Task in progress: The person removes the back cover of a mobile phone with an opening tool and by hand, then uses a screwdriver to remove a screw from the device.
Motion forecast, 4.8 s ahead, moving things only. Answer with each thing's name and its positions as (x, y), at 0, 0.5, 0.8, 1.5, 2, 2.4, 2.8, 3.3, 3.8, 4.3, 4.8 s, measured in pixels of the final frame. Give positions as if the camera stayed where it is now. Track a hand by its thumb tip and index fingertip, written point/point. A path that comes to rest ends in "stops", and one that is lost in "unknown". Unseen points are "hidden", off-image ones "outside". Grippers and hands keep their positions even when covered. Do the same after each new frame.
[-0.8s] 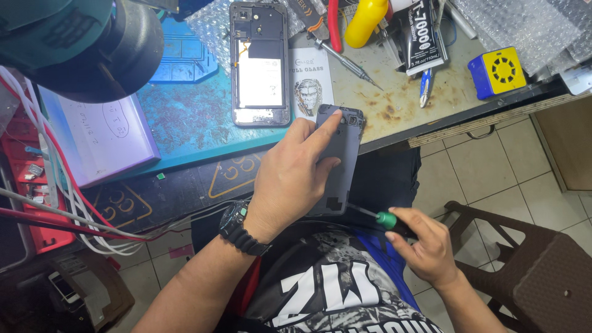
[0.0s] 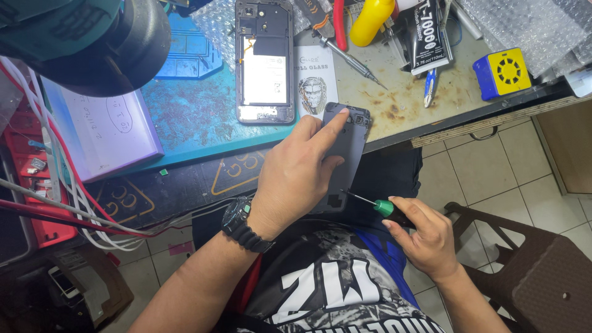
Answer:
dark gray phone back cover: (344, 158) (342, 156) (335, 145) (318, 150) (319, 173) (258, 171) (251, 170) (249, 169) (256, 169) stops
green and black electric screwdriver tool: (384, 208) (384, 207) (397, 204) (394, 205) (405, 192) (364, 197) (365, 199) (352, 207) (368, 196) (360, 206) (357, 218)
left hand: (337, 163)/(344, 110) (337, 162)/(341, 109) (333, 151)/(333, 116) (306, 158)/(302, 130) (308, 175)/(325, 183) (295, 185)/(310, 158) (284, 184)/(299, 162) (283, 184)/(299, 163) (285, 189)/(297, 169) stops
right hand: (383, 220)/(393, 198) (383, 220)/(391, 199) (395, 218)/(403, 196) (392, 219)/(399, 195) (378, 210)/(380, 189) (364, 212)/(363, 187) (366, 214)/(373, 186) (357, 221)/(362, 191) (372, 210)/(376, 182) (366, 220)/(368, 191) (366, 232)/(360, 209)

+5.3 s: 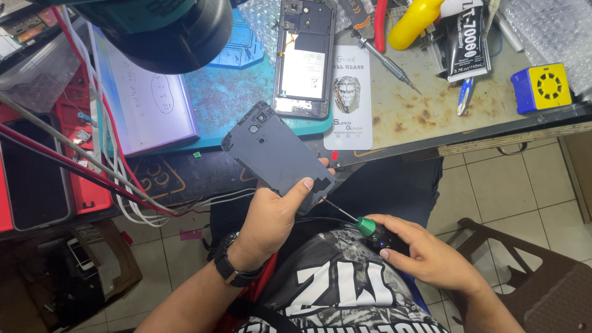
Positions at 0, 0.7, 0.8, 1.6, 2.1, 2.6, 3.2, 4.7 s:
green and black electric screwdriver tool: (366, 227) (366, 227) (367, 227) (365, 226) (368, 221) (377, 209) (382, 206) (375, 209)
right hand: (382, 252)/(364, 221) (383, 251)/(367, 220) (384, 250)/(368, 219) (382, 250)/(366, 221) (372, 235)/(370, 214) (379, 224)/(382, 201) (385, 218)/(390, 194) (371, 221)/(381, 199)

